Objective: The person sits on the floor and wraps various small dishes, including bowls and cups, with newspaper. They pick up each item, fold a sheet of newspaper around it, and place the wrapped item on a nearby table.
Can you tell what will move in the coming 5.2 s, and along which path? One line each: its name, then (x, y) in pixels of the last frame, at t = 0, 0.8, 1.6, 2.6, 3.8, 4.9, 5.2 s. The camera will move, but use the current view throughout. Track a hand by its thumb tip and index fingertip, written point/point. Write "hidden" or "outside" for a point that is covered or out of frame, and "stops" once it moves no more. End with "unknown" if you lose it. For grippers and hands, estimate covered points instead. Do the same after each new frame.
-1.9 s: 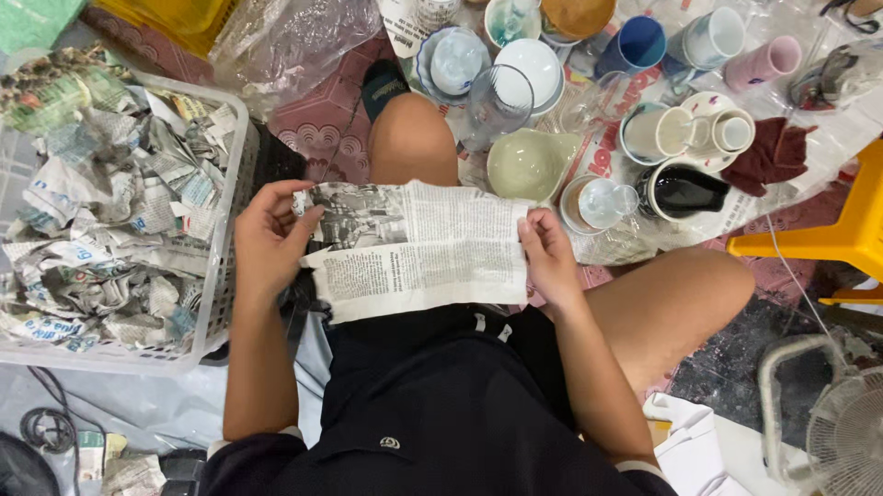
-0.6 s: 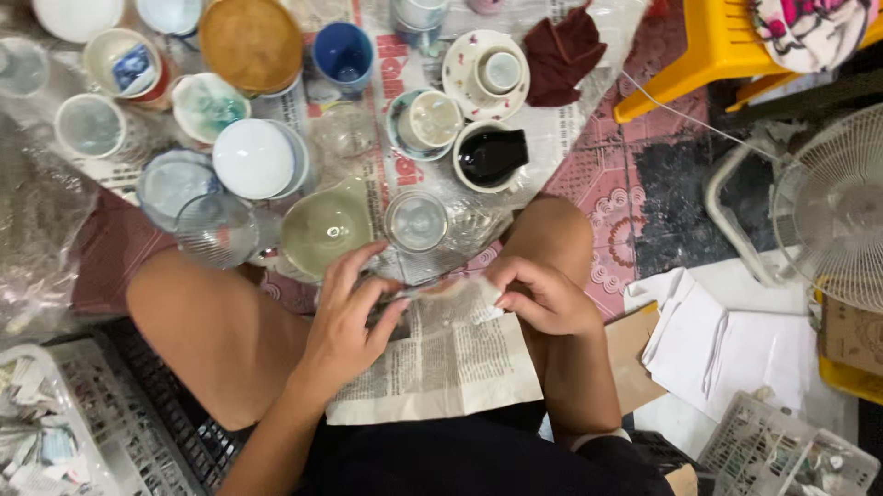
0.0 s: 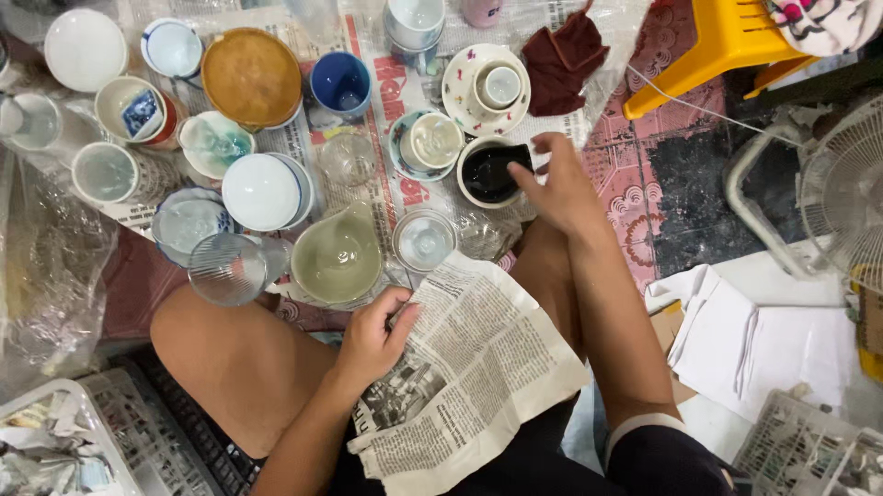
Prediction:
newspaper sheet: (462, 369) (332, 401) (234, 451) (236, 431) (246, 466) (242, 459) (234, 450)
small glossy black dish: (495, 171) (517, 133) (210, 486) (223, 435) hidden hidden hidden
left hand: (415, 306)/(409, 299) (264, 372)/(254, 359) (189, 404)/(181, 397) (254, 495)/(226, 460) (219, 445)/(218, 438) (210, 464)/(247, 472) (241, 479)/(247, 479)
right hand: (513, 165)/(537, 137) (559, 123)/(576, 112) (233, 446)/(220, 429) (249, 387)/(241, 360) (285, 462)/(265, 436) (276, 455)/(229, 457) (281, 454)/(239, 451)

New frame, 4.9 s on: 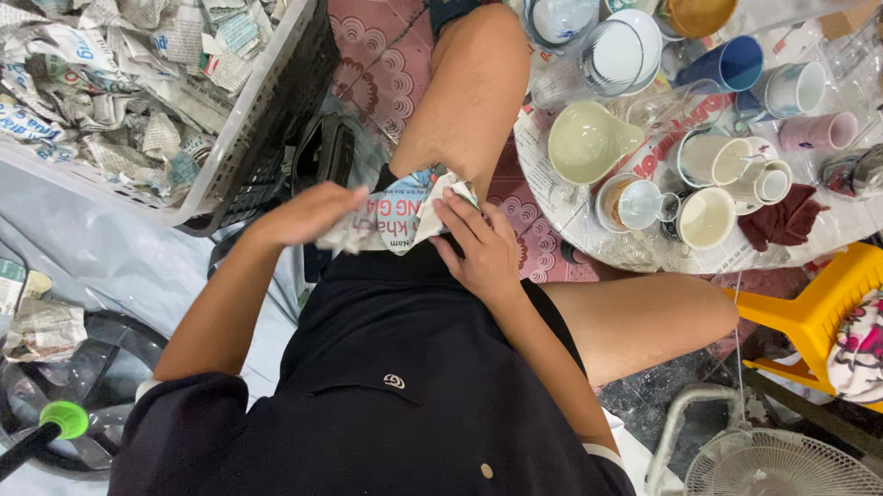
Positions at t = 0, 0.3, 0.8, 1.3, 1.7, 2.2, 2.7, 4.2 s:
newspaper sheet: (404, 214) (423, 203) (439, 200) (450, 205) (458, 195) (531, 203) (749, 237) (847, 86)
left hand: (369, 189)/(366, 224) (408, 225)/(394, 230) (409, 237)/(442, 214) (441, 226)/(443, 221) (439, 219)/(445, 206) (525, 220)/(539, 173) (729, 245)/(737, 221) (721, 246)/(780, 212)
right hand: (438, 239)/(437, 204) (437, 243)/(440, 209) (448, 232)/(453, 206) (473, 234)/(459, 220) (468, 237)/(451, 230) (535, 233)/(541, 207) (734, 278)/(761, 254) outside

